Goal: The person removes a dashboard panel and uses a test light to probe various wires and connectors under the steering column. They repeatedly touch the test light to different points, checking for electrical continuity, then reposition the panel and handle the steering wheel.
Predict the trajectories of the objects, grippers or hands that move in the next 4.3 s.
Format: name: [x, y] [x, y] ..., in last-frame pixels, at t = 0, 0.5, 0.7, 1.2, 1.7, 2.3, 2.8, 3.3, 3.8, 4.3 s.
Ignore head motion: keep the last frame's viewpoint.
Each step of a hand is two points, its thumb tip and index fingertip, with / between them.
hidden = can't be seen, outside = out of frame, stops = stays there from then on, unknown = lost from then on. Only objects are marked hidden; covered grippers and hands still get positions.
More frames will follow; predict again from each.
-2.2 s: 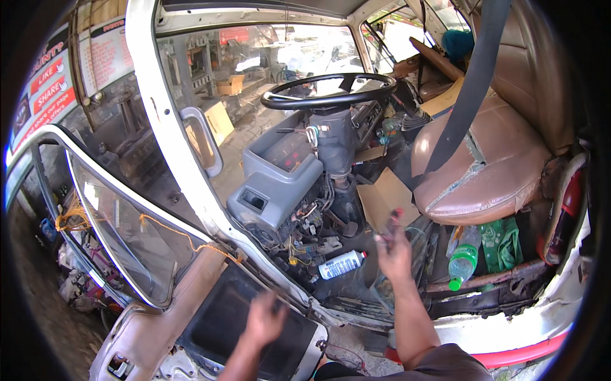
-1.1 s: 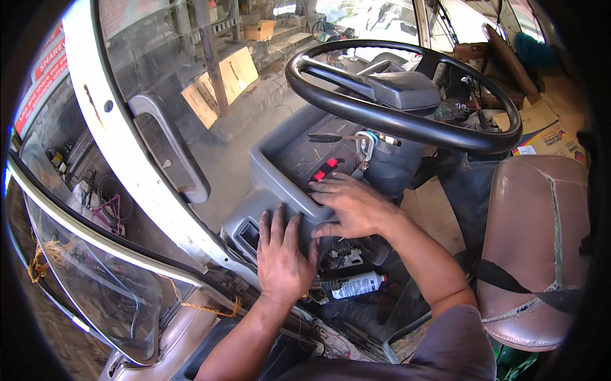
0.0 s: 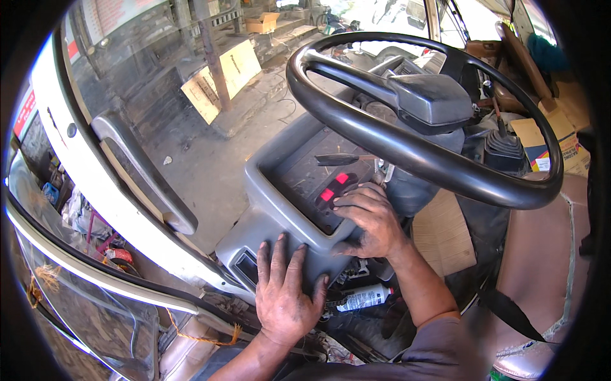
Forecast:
left hand: [320, 280]/[301, 248] [325, 279]/[304, 247] [324, 276]/[304, 245] [320, 273]/[301, 243] [308, 268]/[291, 240] [299, 259]/[282, 233] [324, 279]/[310, 254] [339, 295]/[327, 263] [334, 291]/[323, 265] [332, 286]/[319, 262]
right hand: [332, 252]/[339, 212] [326, 209]/[326, 185] [321, 150]/[344, 125] [337, 226]/[330, 210] [321, 225]/[318, 207] [314, 220]/[313, 203] [340, 227]/[338, 208] [350, 233]/[347, 210] stops

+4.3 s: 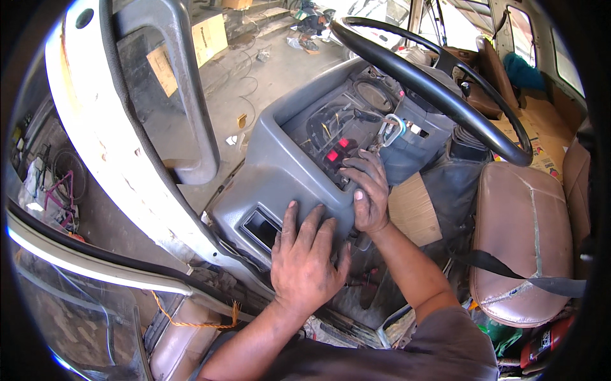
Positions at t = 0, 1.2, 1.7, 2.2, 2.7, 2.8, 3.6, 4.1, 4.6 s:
large pink-handled screwdriver: hidden [366, 280] [366, 280] [366, 280] [364, 270] [365, 269] [345, 259] hidden hidden
left hand: [341, 246]/[331, 220] [304, 217]/[309, 202] [302, 209]/[301, 190] [305, 206]/[299, 184] [305, 210]/[301, 191] [306, 210]/[302, 191] [301, 196]/[282, 166] [304, 196]/[285, 166] [309, 198]/[290, 170]
right hand: [355, 190]/[345, 169] [346, 269]/[343, 267] [308, 319]/[309, 312] [316, 294]/[318, 285] [351, 267]/[358, 257] [353, 264]/[360, 256] [335, 252]/[336, 243] [322, 236]/[315, 231] [310, 257]/[306, 249]

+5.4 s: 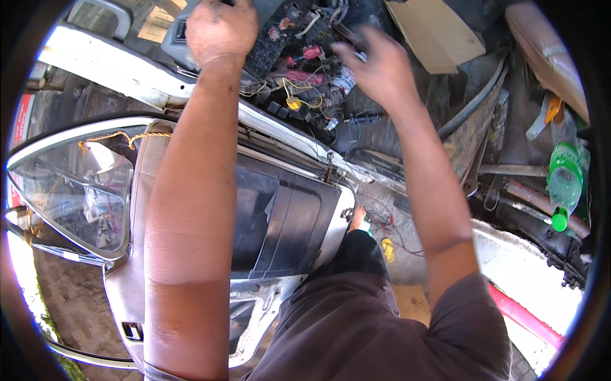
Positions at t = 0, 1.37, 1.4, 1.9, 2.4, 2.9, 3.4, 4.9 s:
test light with bulb and green lead: [363, 119] [410, 126] [409, 127] [411, 135] [403, 137] [402, 137] [402, 138] [392, 144]
left hand: outside/[230, 1] outside outside [230, 19]/[219, 8] [354, 151]/[347, 134] [357, 153]/[338, 136] [321, 123]/[330, 116] [337, 145]/[340, 140]
right hand: [337, 55]/[355, 37] [397, 140]/[409, 131] [396, 140]/[408, 131] [393, 137]/[403, 130] [386, 141]/[398, 136] [383, 142]/[394, 138] [385, 141]/[391, 137] [379, 141]/[384, 134]

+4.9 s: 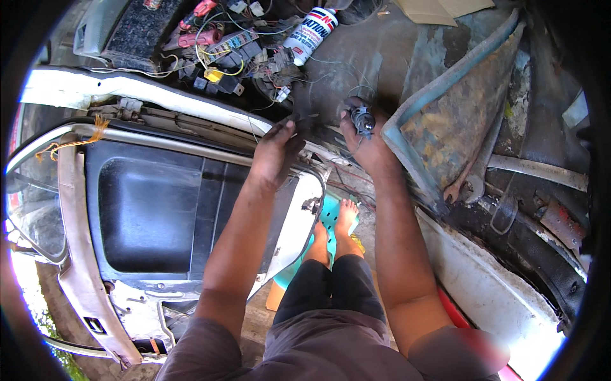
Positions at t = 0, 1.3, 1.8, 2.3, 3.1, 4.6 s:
test light with bulb and green lead: [361, 118] [319, 112] [280, 67] [265, 79] [269, 86] [283, 72]
left hand: [289, 121]/[299, 115] [236, 68]/[213, 43] [228, 62]/[216, 46] stops
right hand: [343, 114]/[352, 104] [269, 93]/[269, 79] [235, 61]/[234, 49] [228, 65]/[222, 52] [233, 66]/[228, 58] [240, 62]/[235, 53]

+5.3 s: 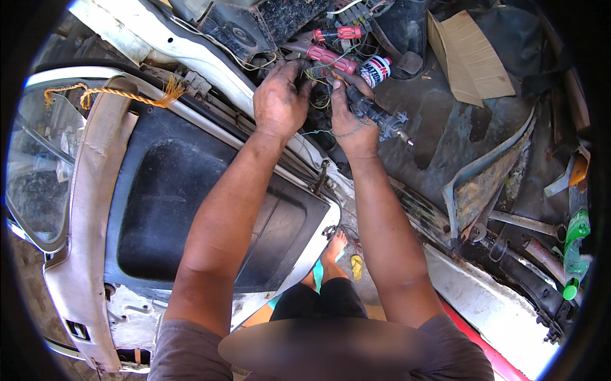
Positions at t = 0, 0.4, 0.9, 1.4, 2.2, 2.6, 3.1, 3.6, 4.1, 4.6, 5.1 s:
test light with bulb and green lead: [374, 112] [363, 114] [362, 115] [373, 113] [371, 116] [380, 116] [388, 116] [385, 108] [361, 121] [388, 107] [386, 108]
right hand: [334, 86]/[341, 77] [330, 87]/[332, 77] [333, 90]/[333, 79] [337, 84]/[343, 76] [337, 90]/[339, 80] [346, 88]/[345, 77] [349, 84]/[350, 76] [345, 81]/[347, 74] [342, 88]/[343, 75] [348, 81]/[349, 77] [347, 81]/[348, 76]

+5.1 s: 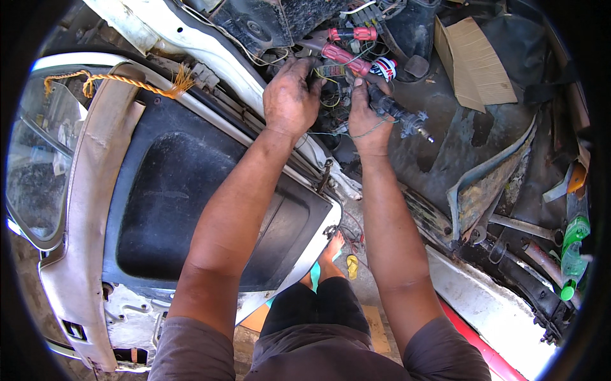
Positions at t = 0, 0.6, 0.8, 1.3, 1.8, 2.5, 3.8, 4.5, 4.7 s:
test light with bulb and green lead: [393, 110] [403, 98] [398, 103] [401, 108] [403, 110] [404, 100] [406, 106] stops
right hand: [356, 82]/[357, 76] [361, 74]/[360, 71] [361, 77]/[360, 72] [363, 80]/[363, 75] [365, 78]/[366, 76] [367, 77]/[365, 74] [369, 82]/[368, 77] [369, 77]/[367, 72] [365, 77]/[365, 71]

